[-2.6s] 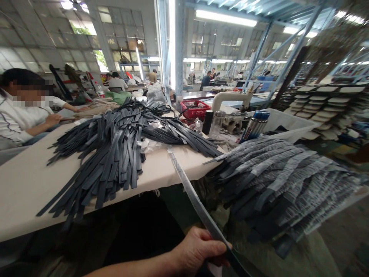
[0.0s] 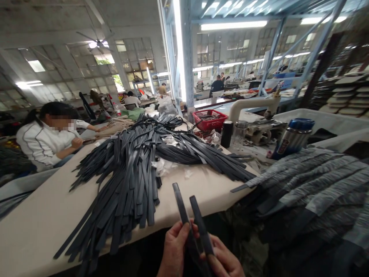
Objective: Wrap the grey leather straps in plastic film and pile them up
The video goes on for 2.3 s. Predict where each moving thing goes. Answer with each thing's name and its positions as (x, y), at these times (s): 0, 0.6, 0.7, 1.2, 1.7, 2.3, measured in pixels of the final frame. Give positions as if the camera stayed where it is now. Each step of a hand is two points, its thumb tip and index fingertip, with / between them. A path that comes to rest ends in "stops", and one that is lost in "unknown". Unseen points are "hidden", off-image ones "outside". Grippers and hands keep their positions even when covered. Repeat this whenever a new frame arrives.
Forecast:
grey leather strap in plastic film: (197, 246) (208, 241) (209, 241) (227, 236) (199, 237) (198, 232)
left hand: (191, 223)/(195, 223) (208, 255)/(212, 266) (207, 257)/(211, 268) (211, 272)/outside (195, 241)/(198, 229) (203, 250)/(202, 238)
right hand: (209, 252)/(201, 256) (207, 223)/(199, 230) (209, 221)/(201, 228) (222, 211)/(215, 217) (203, 233)/(198, 243) (202, 235)/(193, 235)

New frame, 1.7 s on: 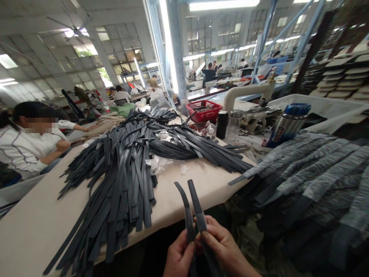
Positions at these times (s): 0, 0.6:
left hand: (195, 240)/(198, 226) (204, 248)/(203, 234)
right hand: (203, 231)/(199, 241) (202, 233)/(193, 233)

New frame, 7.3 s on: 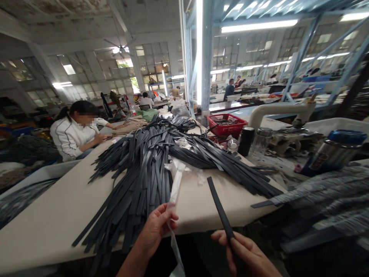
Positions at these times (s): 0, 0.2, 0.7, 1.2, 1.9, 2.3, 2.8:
grey leather strap: (226, 223) (197, 218) (189, 204) (195, 200) outside outside outside
clear plastic film sleeve: (172, 212) (177, 239) (188, 249) (200, 260) (200, 251) (209, 259) (210, 262)
left hand: (171, 209)/(173, 206) (180, 229)/(183, 229) (190, 258)/(191, 259) outside (215, 268)/outside outside outside
right hand: (226, 232)/(215, 240) (200, 225)/(191, 231) (192, 214)/(188, 216) (197, 209)/(194, 210) outside outside outside

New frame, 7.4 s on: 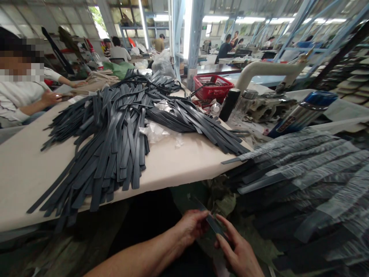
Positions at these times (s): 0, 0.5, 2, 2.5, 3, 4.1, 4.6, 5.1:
grey leather strap: (216, 228) (215, 232) (212, 238) (215, 234) (216, 220) (221, 204) (224, 195) (272, 151)
clear plastic film sleeve: (213, 224) (221, 254) (215, 256) (213, 243) (217, 235) (222, 217) (226, 207) (280, 148)
left hand: (207, 211)/(208, 214) (199, 203)/(202, 205) (213, 232)/(215, 234) (209, 215)/(211, 217) (213, 231)/(214, 233) unknown
right hand: (219, 233)/(216, 216) (217, 255)/(209, 232) (227, 229)/(220, 232) (227, 223)/(218, 221) (234, 217)/(222, 213) (238, 186)/(228, 178) (263, 214)/(246, 201) (349, 122)/(339, 127)

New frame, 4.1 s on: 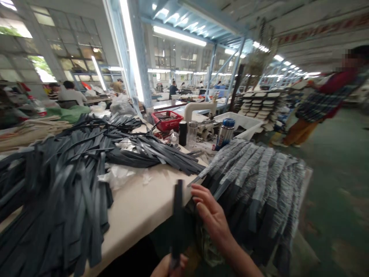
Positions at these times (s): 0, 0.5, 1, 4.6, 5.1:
grey leather strap: (199, 230) (199, 218) (220, 163) (214, 160) (214, 160)
clear plastic film sleeve: (204, 245) (205, 231) (224, 159) (216, 158) (216, 158)
right hand: (195, 207)/(188, 202) (214, 224)/(206, 218) (241, 137)/(239, 140) unknown

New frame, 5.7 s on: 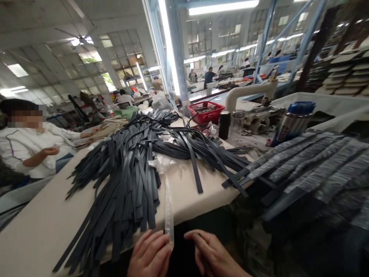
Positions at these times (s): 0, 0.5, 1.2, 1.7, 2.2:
grey leather strap: (202, 250) (191, 226) (220, 242) (217, 262) (219, 263)
clear plastic film sleeve: (169, 213) (179, 225) (186, 226) (197, 219) (193, 218)
left hand: (166, 256)/(171, 247) (176, 260)/(179, 247) (202, 255)/(204, 260) (218, 249)/(220, 250) (215, 248)/(220, 252)
right hand: (192, 233)/(184, 241) (179, 230)/(182, 235) (208, 252)/(208, 250) outside outside

